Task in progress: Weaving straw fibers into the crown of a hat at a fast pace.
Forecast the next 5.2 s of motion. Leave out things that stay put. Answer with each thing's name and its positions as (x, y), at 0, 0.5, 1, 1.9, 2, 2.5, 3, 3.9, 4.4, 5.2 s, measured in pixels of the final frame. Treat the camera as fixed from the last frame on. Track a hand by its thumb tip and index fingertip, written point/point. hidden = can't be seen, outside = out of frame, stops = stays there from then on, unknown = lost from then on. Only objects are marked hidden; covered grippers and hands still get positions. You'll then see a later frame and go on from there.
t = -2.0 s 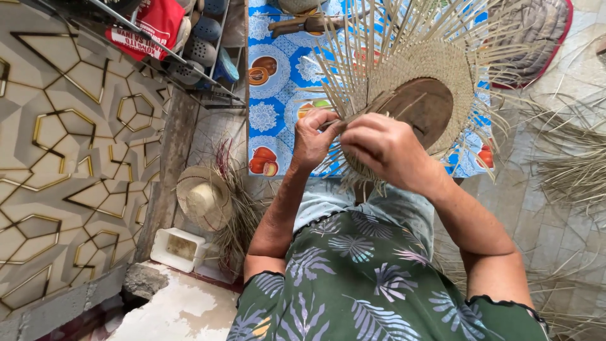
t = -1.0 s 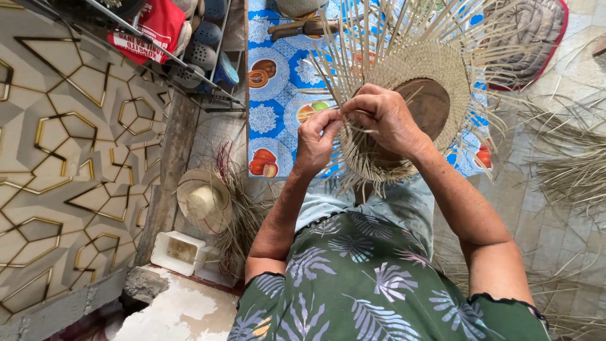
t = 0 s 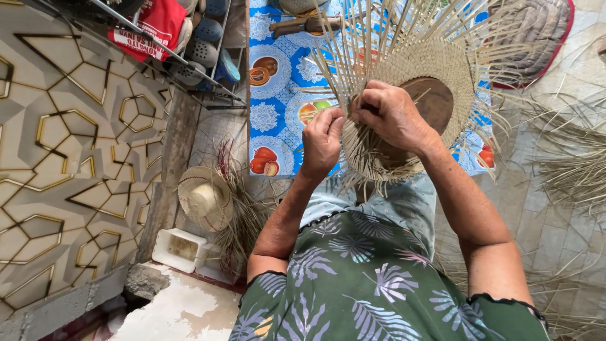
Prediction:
right hand: (353, 115)/(360, 110) (353, 111)/(363, 110) (354, 109)/(363, 110) (352, 109)/(351, 109) (355, 110)/(352, 109) (355, 107)/(354, 110) (346, 109)/(347, 107) (350, 114)/(356, 109) (355, 106)/(365, 109) (355, 106)/(364, 106)

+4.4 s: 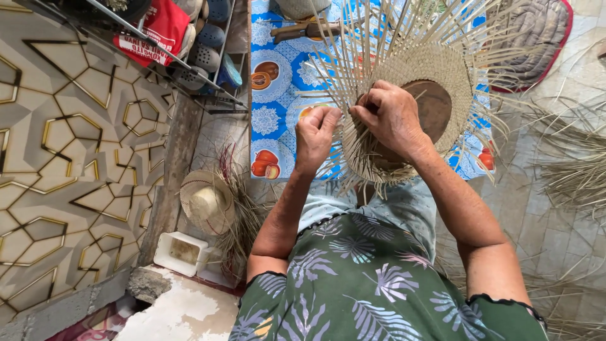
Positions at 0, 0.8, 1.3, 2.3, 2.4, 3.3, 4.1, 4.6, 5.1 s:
left hand: (339, 109)/(343, 116) (346, 116)/(344, 128) (344, 115)/(337, 127) (353, 119)/(349, 121) (352, 128)/(348, 130) (368, 160)/(360, 152) (357, 161)/(350, 159) (357, 169)/(345, 165) (365, 176)/(353, 169)
right hand: (354, 108)/(364, 111) (354, 108)/(363, 108) (393, 83)/(423, 63) (423, 110)/(421, 132) (422, 106)/(422, 129) (377, 137)/(376, 112) (356, 140)/(367, 132) (359, 145)/(370, 132) (363, 153)/(371, 139)

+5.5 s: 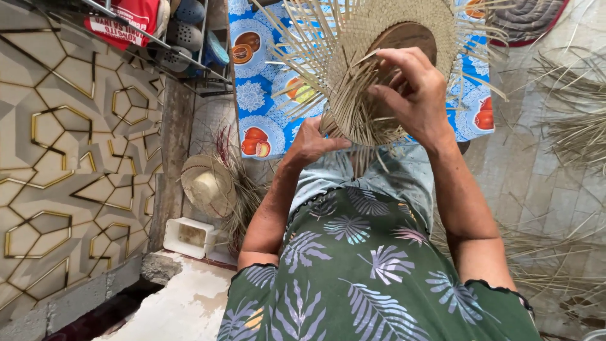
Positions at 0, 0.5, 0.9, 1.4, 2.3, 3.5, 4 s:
left hand: (350, 144)/(347, 130) (344, 139)/(341, 129) (297, 128)/(294, 128) (335, 108)/(325, 105) (331, 126)/(327, 118) (329, 122)/(327, 121) (328, 122)/(326, 122)
right hand: (368, 86)/(377, 55) (372, 320)/(354, 326) (367, 304)/(352, 324) (393, 77)/(406, 99) (376, 150)/(385, 152) (334, 108)/(342, 101) (337, 107)/(344, 100)

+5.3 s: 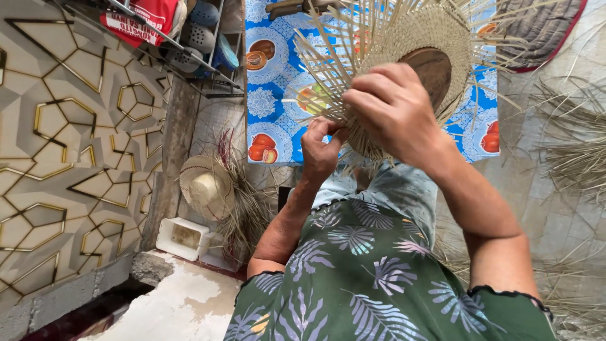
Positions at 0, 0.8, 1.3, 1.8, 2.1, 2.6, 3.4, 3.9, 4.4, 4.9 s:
left hand: (348, 129)/(343, 132) (348, 130)/(343, 128) (346, 128)/(341, 126) (343, 128)/(341, 130) (342, 128)/(341, 131) (347, 128)/(345, 126) (336, 121)/(338, 123) (341, 129)/(339, 131) (345, 129)/(340, 131) (345, 126)/(341, 133)
right hand: (349, 103)/(347, 103) (354, 116)/(349, 122) (360, 102)/(366, 106) (342, 118)/(349, 124) (333, 124)/(340, 123) (347, 117)/(356, 115) (349, 119)/(358, 114) (350, 120)/(358, 113) (349, 117)/(359, 114) (352, 115)/(360, 112)

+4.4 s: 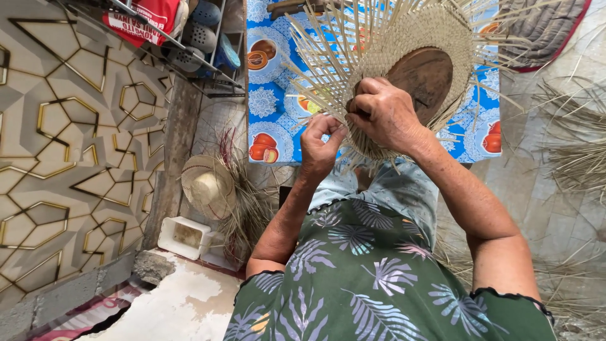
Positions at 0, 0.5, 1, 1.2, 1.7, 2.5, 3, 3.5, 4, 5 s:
left hand: (346, 128)/(341, 131) (346, 125)/(342, 133) (347, 123)/(344, 125) (344, 123)/(343, 125) (343, 122)/(341, 120) (339, 121)/(342, 118) (352, 132)/(341, 125) (341, 120)/(342, 122) (332, 115)/(334, 115) (345, 123)/(340, 129)
right hand: (350, 117)/(360, 113) (353, 115)/(361, 111) (351, 128)/(347, 127) (352, 111)/(356, 115) (350, 109)/(354, 117) (335, 118)/(342, 116) (352, 109)/(356, 107) (353, 120)/(357, 113) (350, 113)/(358, 108) (351, 114)/(359, 109)

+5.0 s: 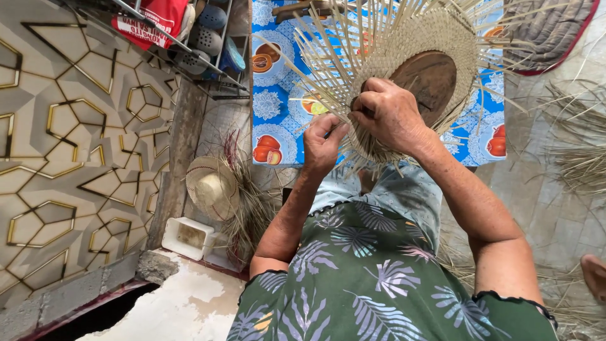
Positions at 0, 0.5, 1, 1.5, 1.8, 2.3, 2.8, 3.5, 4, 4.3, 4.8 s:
left hand: (348, 124)/(343, 131) (348, 123)/(343, 131) (350, 123)/(348, 130) (351, 125)/(347, 123) (348, 124)/(345, 120) (347, 119)/(348, 121) (347, 122)/(341, 118) (345, 117)/(346, 121) (345, 116)/(346, 118) (335, 115)/(340, 119) (348, 121)/(346, 118)
right hand: (354, 115)/(362, 111) (370, 88)/(384, 85) (353, 112)/(352, 115) (345, 113)/(353, 113) (344, 114)/(355, 111) (351, 117)/(355, 115) (352, 112)/(358, 109) (354, 121)/(361, 113) (352, 114)/(363, 110) stops

